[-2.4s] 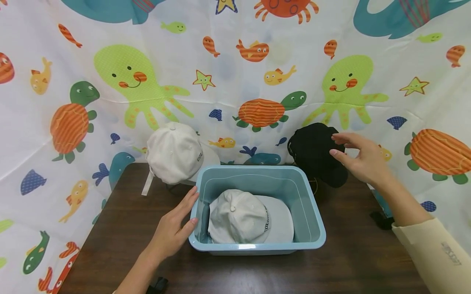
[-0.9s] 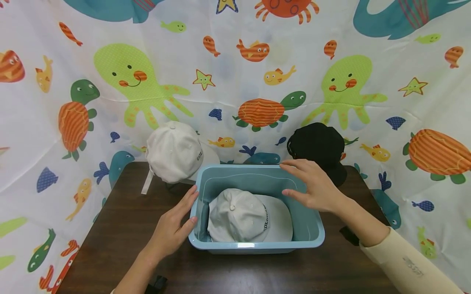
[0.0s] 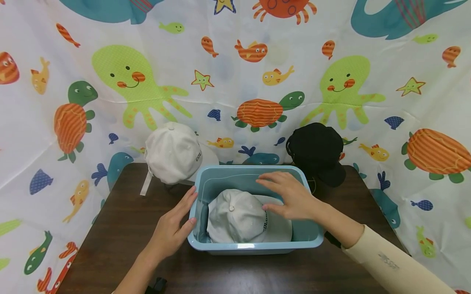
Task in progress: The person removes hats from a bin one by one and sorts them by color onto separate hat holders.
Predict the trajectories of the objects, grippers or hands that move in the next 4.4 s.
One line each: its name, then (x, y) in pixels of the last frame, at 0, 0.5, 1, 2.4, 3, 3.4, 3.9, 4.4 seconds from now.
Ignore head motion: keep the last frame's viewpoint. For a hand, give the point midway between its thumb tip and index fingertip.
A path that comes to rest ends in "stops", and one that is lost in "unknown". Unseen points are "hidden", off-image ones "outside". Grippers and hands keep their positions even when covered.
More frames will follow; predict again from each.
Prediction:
right hand: (256, 195) (249, 203) (245, 208) (243, 216) (246, 211) (248, 208) (252, 203) (255, 196)

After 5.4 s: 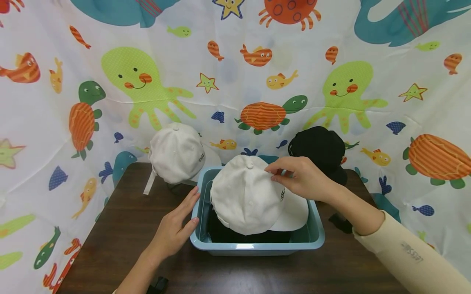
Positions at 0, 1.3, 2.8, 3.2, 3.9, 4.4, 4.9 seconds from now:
white baseball cap: (253, 195) (247, 156) (204, 136) (193, 129) (183, 132) (181, 139) (178, 146)
right hand: (267, 178) (262, 137) (217, 109) (206, 107) (193, 111) (190, 119) (186, 125)

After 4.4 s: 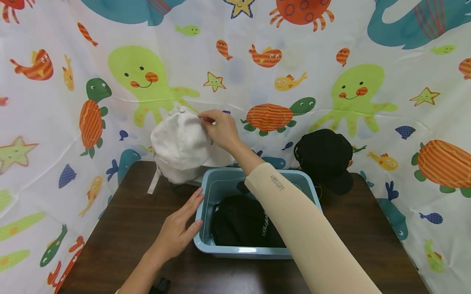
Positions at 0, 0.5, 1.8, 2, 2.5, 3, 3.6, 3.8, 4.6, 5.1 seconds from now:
white baseball cap: (187, 140) (184, 146) (184, 149) stops
right hand: (196, 119) (192, 125) (194, 138) (195, 137) (203, 133) (220, 129) (240, 133) (244, 137) (257, 167) (256, 187)

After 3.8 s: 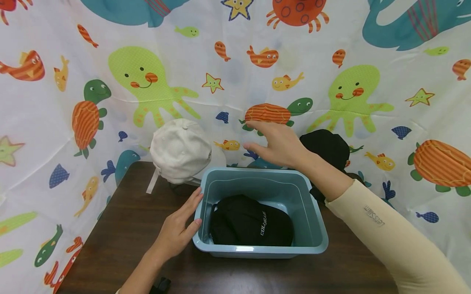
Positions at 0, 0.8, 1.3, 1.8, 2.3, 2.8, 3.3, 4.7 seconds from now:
right hand: (242, 135) (254, 165) (253, 184) (250, 198) (245, 206) (244, 212) (245, 215) (248, 217)

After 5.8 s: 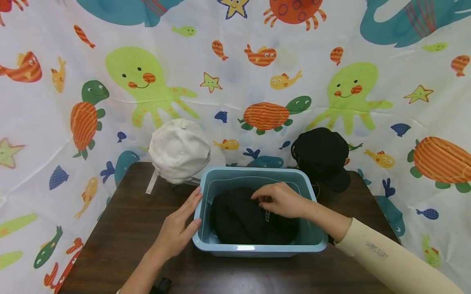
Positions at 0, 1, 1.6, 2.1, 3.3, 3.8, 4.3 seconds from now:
black baseball cap: (252, 216) (254, 211) (255, 204) (258, 195) (290, 164) (307, 149) (319, 135)
right hand: (252, 203) (258, 193) (262, 185) (268, 175) (307, 146) (329, 130) (344, 117)

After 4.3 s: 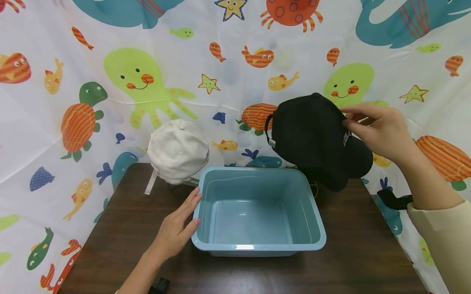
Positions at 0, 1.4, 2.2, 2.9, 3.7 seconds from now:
black baseball cap: (316, 135) (329, 140) (327, 148) (324, 153) (321, 155)
right hand: (341, 117) (351, 123) (348, 134) (346, 142) (345, 149)

